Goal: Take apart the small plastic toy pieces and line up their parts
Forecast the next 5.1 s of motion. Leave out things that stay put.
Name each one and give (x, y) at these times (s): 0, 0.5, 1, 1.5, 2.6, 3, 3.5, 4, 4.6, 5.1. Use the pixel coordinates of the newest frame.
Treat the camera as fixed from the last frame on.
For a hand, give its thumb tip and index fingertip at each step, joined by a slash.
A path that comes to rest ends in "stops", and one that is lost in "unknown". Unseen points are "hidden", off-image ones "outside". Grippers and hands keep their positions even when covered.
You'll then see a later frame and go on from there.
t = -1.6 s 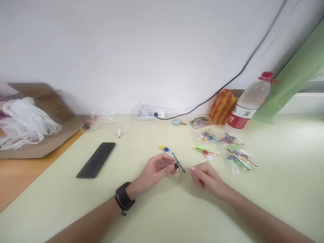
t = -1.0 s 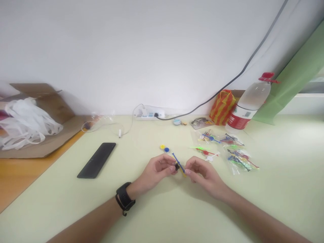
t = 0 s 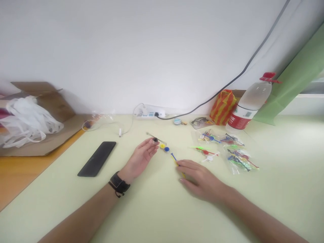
black spinner arrow with round base: (155, 140) (162, 143) (175, 129) (183, 152) stops
blue plastic arrow: (175, 159) (174, 173) (174, 173) (174, 173) (174, 173) (168, 170) (178, 137) (173, 130) (172, 138) (175, 141)
blue round plastic base: (167, 148) (167, 148) (167, 148) hidden (167, 148) (166, 142) (165, 135) (171, 138) (171, 137) (172, 141)
yellow plastic arrow: (181, 172) (173, 178) stops
green spinner arrow with round base: (200, 148) (200, 148) (200, 148) (198, 150) (186, 144) stops
red spinner arrow with round base: (206, 152) (206, 152) (206, 152) (208, 154) (192, 148) stops
left hand: (153, 141)/(154, 140) (159, 145)/(160, 141) (178, 134)/(172, 133) (182, 160)/(182, 154) (168, 152)/(169, 149) (170, 147)/(169, 143) (168, 141)/(168, 134) (174, 144)/(177, 137) (175, 144)/(178, 140) (175, 147)/(177, 144)
right hand: (184, 180)/(175, 172) (186, 160)/(183, 162) (198, 138)/(200, 136) (207, 160)/(201, 151) (178, 168)/(180, 171) (175, 170)/(178, 172) (182, 142)/(176, 136) (179, 133)/(170, 131) (177, 142)/(175, 138) (177, 143)/(178, 141)

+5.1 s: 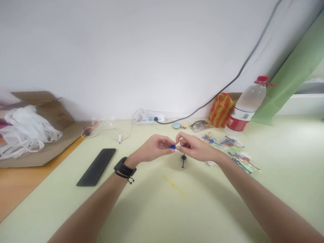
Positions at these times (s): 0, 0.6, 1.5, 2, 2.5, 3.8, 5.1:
blue plastic arrow: (176, 146) (175, 149) (173, 139) (174, 144) (175, 146) (175, 147) (177, 148)
blue round plastic base: (173, 146) (173, 149) (172, 138) (173, 144) (174, 146) (175, 146) (176, 149)
left hand: (176, 152)/(178, 149) (176, 153)/(176, 151) (172, 140)/(171, 137) (172, 146)/(175, 142) (173, 147)/(175, 143) (173, 148)/(175, 144) (174, 152)/(176, 146)
right hand: (178, 148)/(179, 146) (180, 149)/(177, 147) (185, 130)/(196, 149) (179, 141)/(182, 142) (179, 144)/(180, 147) (181, 147)/(184, 147) (186, 154)/(184, 141)

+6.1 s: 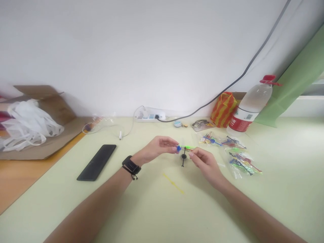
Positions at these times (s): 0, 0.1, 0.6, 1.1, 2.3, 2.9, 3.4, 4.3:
black spinner arrow with round base: (184, 156) (184, 156) (184, 156) (184, 156) (189, 152) stops
blue plastic arrow: (179, 148) (179, 148) (177, 144) stops
blue round plastic base: (179, 148) (179, 148) (176, 144) stops
white spinner arrow with round base: (212, 162) (212, 162) (212, 162) (212, 162) hidden (209, 149) (203, 149) (204, 150)
left hand: (177, 151)/(180, 146) (178, 151)/(180, 146) (175, 146)/(178, 142) stops
right hand: (189, 153)/(193, 161) (190, 153)/(192, 161) (192, 154)/(193, 159) (187, 166)/(182, 167) (208, 159)/(211, 158) (212, 150)/(210, 152) (208, 148)/(207, 148) (209, 148)/(206, 148)

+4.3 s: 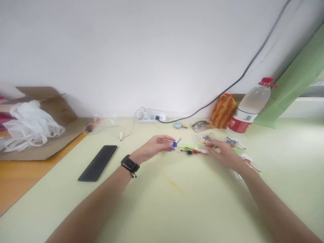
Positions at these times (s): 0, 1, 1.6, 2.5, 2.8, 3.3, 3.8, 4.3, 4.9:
blue plastic arrow: (176, 144) (176, 144) (176, 150) (176, 147) (176, 147) stops
yellow plastic arrow: (174, 184) (174, 184) (174, 184) (174, 184) (174, 184) (174, 184) (174, 184) (172, 181) (175, 178)
yellow round plastic base: hidden hidden hidden hidden hidden hidden (160, 147) (165, 153) (173, 156)
left hand: (174, 145)/(176, 142) (175, 146)/(178, 151) (175, 152)/(178, 152) (173, 149)/(176, 151) (173, 149)/(175, 151) (174, 152)/(180, 147) (162, 151)/(164, 145) (171, 155)/(167, 153) (177, 158)/(177, 155)
right hand: (209, 149)/(206, 149) (202, 151)/(198, 146) (199, 154)/(195, 151) (200, 154)/(195, 152) (199, 155)/(197, 150) (206, 146)/(207, 149) (205, 147)/(204, 146) (172, 190)/(172, 186) (178, 179)/(182, 182)

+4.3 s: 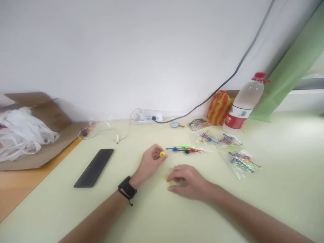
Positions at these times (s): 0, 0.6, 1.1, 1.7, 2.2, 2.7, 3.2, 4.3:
yellow plastic arrow: (170, 182) (173, 178) (173, 177) (174, 167) (176, 164) (178, 165) (177, 167) (180, 168)
yellow round plastic base: (162, 154) (170, 156) (172, 159) (176, 164) (176, 162) (178, 164) stops
left hand: (168, 155)/(164, 154) (174, 158)/(175, 155) (167, 152)/(174, 155) (181, 169)/(183, 162) (179, 167)/(180, 159) (179, 169)/(182, 163) (180, 170)/(183, 166) (178, 166)/(177, 162)
right hand: (170, 191)/(170, 187) (175, 179)/(180, 183) (176, 174)/(176, 178) (183, 164)/(179, 168) (184, 166)/(179, 166) (184, 164)/(183, 163) (183, 165)/(183, 165) (186, 162)/(191, 170)

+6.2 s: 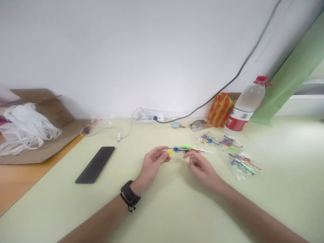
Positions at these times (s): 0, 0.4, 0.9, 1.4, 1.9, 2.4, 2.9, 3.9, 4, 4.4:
black spinner arrow with round base: (187, 151) (187, 151) (187, 151) (186, 152) (170, 176) (168, 181) (164, 169) (166, 168) (166, 168) hidden
blue plastic arrow: (176, 148) (176, 148) (176, 148) (176, 148) (170, 149) (181, 157) (180, 160) (177, 167) stops
blue round plastic base: (176, 149) (176, 149) (176, 149) (176, 149) (170, 150) (181, 158) (180, 161) (178, 167) stops
yellow plastic arrow: (170, 153) (159, 143) (157, 148) (158, 152) (165, 151) (178, 161) (171, 164) (169, 169) (169, 169) (170, 166)
yellow round plastic base: (170, 152) (158, 142) (158, 147) (160, 151) (165, 152) (168, 157) (171, 163) (172, 166) (171, 166) hidden
green spinner arrow with round base: (186, 147) (186, 147) (186, 147) (182, 148) (175, 153) (182, 160) (181, 161) (185, 169) (185, 170) (187, 167)
red spinner arrow with round base: (195, 151) (195, 151) (194, 151) (190, 150) (171, 171) (176, 174) (174, 171) (174, 174) (174, 174) (176, 171)
white spinner arrow with round base: (201, 149) hidden hidden hidden hidden (183, 171) (185, 166) (187, 174) (187, 174) (188, 170)
left hand: (169, 153)/(169, 149) (158, 143)/(156, 142) (153, 150)/(155, 147) (160, 153)/(162, 149) (169, 161)/(170, 147) (177, 196)/(184, 168) (176, 179)/(179, 157) (180, 181)/(181, 157) (179, 183)/(181, 157) (177, 172)/(177, 167)
right hand: (188, 164)/(185, 161) (198, 155)/(192, 150) (196, 154)/(193, 146) (193, 158)/(186, 150) (183, 177)/(170, 176) (180, 177)/(180, 152) (184, 170)/(182, 161) (181, 178)/(177, 157) (181, 178)/(177, 158) (183, 174)/(179, 167)

